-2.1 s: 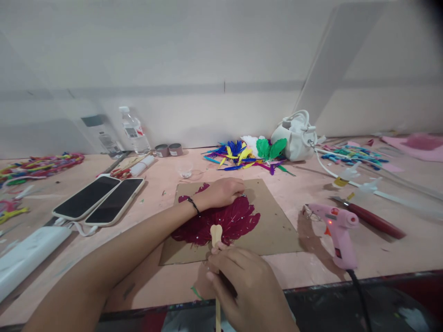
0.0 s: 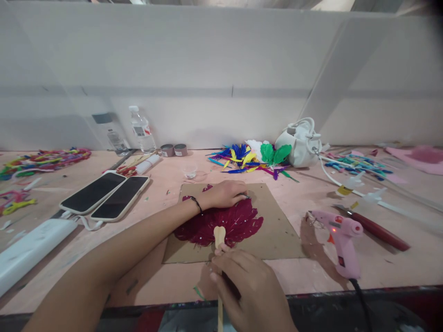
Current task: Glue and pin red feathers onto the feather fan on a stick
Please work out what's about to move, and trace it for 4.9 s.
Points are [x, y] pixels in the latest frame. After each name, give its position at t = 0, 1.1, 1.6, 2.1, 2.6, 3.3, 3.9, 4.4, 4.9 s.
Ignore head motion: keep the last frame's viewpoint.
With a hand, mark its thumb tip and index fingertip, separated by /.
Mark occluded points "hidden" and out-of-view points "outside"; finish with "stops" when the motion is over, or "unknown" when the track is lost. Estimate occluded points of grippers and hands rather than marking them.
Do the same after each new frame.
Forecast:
thin light blue pen tool: hidden [241, 184] [264, 197] [274, 213] [244, 194] [244, 196] [245, 200] stops
left hand: [246, 197]/[246, 200] [244, 184]/[244, 189] [266, 198]/[260, 205] [275, 212]/[274, 217] [238, 198]/[247, 200] [236, 200]/[245, 200] [238, 203]/[243, 204] unknown
right hand: [221, 273]/[210, 272] [221, 272]/[210, 272] [273, 223]/[272, 220] [281, 217]/[280, 219] [275, 225]/[272, 228] [232, 279]/[216, 260] [233, 278]/[217, 261] [232, 277]/[216, 263] [232, 272]/[216, 263]

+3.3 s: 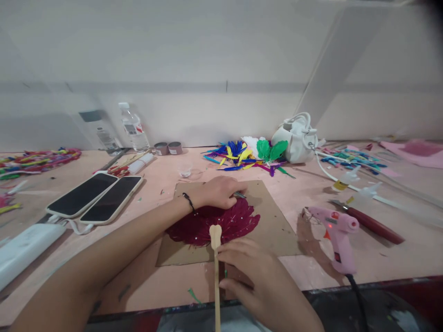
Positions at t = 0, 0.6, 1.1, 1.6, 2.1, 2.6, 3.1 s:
thin light blue pen tool: [239, 195] [241, 198] [241, 198] [242, 199] [243, 201] [244, 203] [245, 205]
right hand: [228, 280]/[211, 261] [229, 279]/[212, 263] [228, 278]/[211, 264] [228, 273]/[211, 264] stops

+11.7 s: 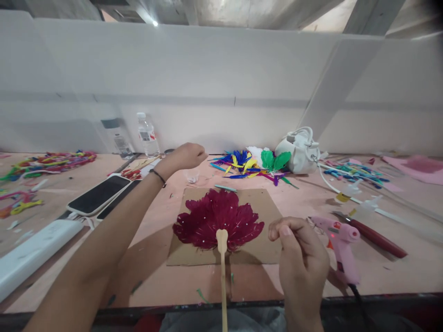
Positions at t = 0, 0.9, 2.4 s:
thin light blue pen tool: [225, 188] [230, 191] [266, 221]
left hand: [205, 157]/[198, 161] [226, 187]/[227, 190] [259, 213]/[247, 227]
right hand: [282, 224]/[275, 237] [269, 221]/[266, 226] [271, 221]/[265, 233]

